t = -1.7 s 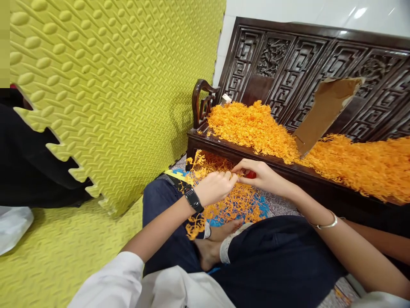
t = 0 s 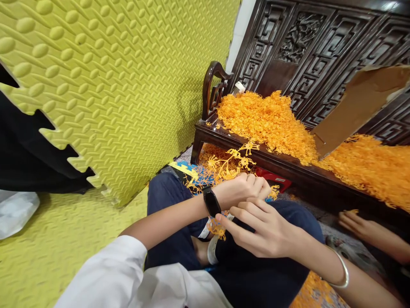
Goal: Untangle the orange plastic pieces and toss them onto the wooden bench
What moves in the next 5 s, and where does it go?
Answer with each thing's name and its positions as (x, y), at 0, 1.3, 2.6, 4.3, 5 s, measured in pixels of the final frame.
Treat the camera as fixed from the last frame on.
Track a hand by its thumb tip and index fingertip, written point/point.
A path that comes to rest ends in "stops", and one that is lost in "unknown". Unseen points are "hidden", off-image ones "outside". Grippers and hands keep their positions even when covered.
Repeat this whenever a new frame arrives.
orange plastic branching sprig: (227, 173) (207, 170) (224, 159) (219, 158) (219, 161)
left hand: (258, 188)/(261, 184) (231, 158)/(233, 154) (228, 151)/(229, 152) (222, 154)/(223, 158) (226, 157)/(229, 160)
right hand: (235, 231)/(220, 221) (237, 135)/(230, 126) (296, 125)/(317, 114) (277, 136)/(292, 123) (237, 153)/(234, 147)

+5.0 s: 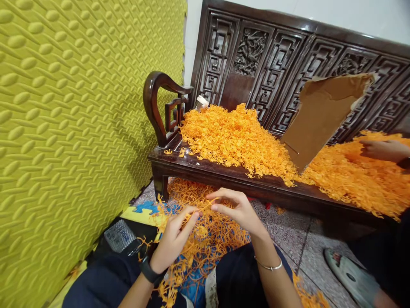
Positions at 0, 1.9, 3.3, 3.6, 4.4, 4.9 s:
orange plastic branching sprig: (186, 229) (190, 224) (202, 242) (204, 235) (189, 235) (203, 245)
left hand: (197, 217)/(203, 216) (199, 212)/(198, 211) (205, 230)/(219, 217) (209, 223)/(217, 212) (202, 223)/(194, 194) (213, 225)/(213, 241)
right hand: (211, 210)/(206, 198) (268, 186)/(283, 165) unknown

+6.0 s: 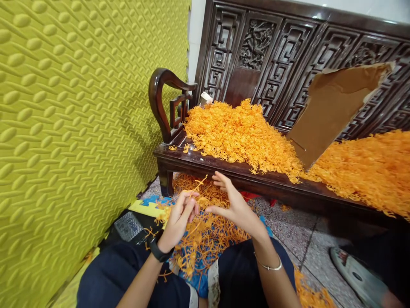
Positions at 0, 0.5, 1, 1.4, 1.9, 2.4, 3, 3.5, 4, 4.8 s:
orange plastic branching sprig: (191, 218) (197, 231) (189, 217) (194, 217) (194, 218) (193, 208) (190, 220) (195, 229) (187, 222) (153, 193)
small orange plastic tuft: hidden hidden hidden hidden hidden hidden (205, 199) (225, 184) hidden hidden
left hand: (195, 199)/(199, 199) (205, 215)/(211, 216) (193, 204)/(197, 203) (198, 204)/(203, 202) (196, 200)/(200, 190) (183, 206)/(195, 182) (199, 204)/(195, 200) (200, 205)/(197, 210) (192, 200)/(192, 199) (168, 190)/(168, 186)
right hand: (206, 212)/(212, 175) (243, 187)/(240, 190) unknown

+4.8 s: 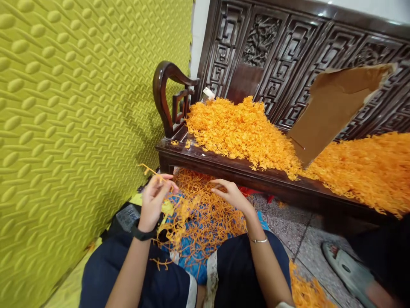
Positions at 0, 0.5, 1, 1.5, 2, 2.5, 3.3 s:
orange plastic branching sprig: (157, 185) (115, 189) (119, 192) (130, 186) (159, 187) (182, 213) (186, 225)
small orange plastic tuft: hidden hidden (189, 195) (290, 33) hidden hidden hidden
left hand: (171, 183)/(172, 179) (135, 177)/(133, 178) (135, 178)/(134, 179) (143, 179)/(145, 177) (168, 182)/(170, 177) (191, 197)/(186, 194) (179, 195)/(183, 193)
right hand: (212, 190)/(210, 183) (181, 202)/(179, 202) (186, 192)/(186, 190) (253, 130)/(258, 123) (216, 229)/(206, 204) (193, 221)/(196, 201) (206, 202)/(210, 177)

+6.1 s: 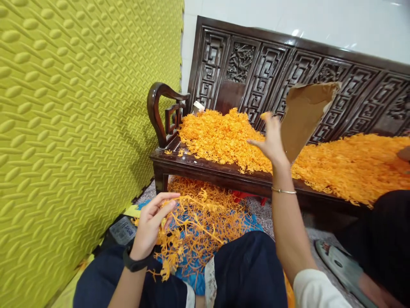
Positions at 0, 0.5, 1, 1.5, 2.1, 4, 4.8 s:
orange plastic branching sprig: (179, 222) (175, 211) (180, 220) (186, 222) (193, 228) (191, 229) (179, 229)
left hand: (176, 204)/(179, 198) (173, 197)/(176, 190) (194, 209)/(200, 211) (199, 212)/(194, 221) (202, 215)/(198, 224) (193, 220)/(193, 229) (182, 206)/(182, 213)

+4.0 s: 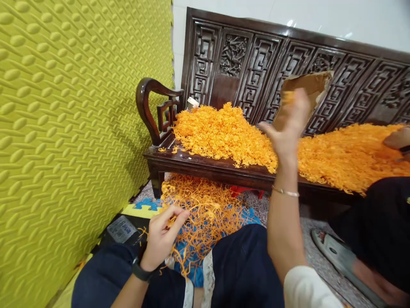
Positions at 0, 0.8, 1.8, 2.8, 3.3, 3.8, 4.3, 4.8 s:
orange plastic branching sprig: (183, 222) (170, 223) (173, 232) (184, 228) (188, 243) (173, 226) (167, 215) (169, 199)
small orange plastic tuft: hidden hidden (211, 188) (218, 185) (284, 173) (296, 98) hidden hidden
left hand: (185, 213)/(184, 223) (173, 200)/(173, 208) (187, 212)/(189, 215) (198, 216)/(200, 219) (202, 226)/(206, 234) (183, 207)/(187, 213) (174, 193)/(177, 197) (169, 190)/(175, 185)

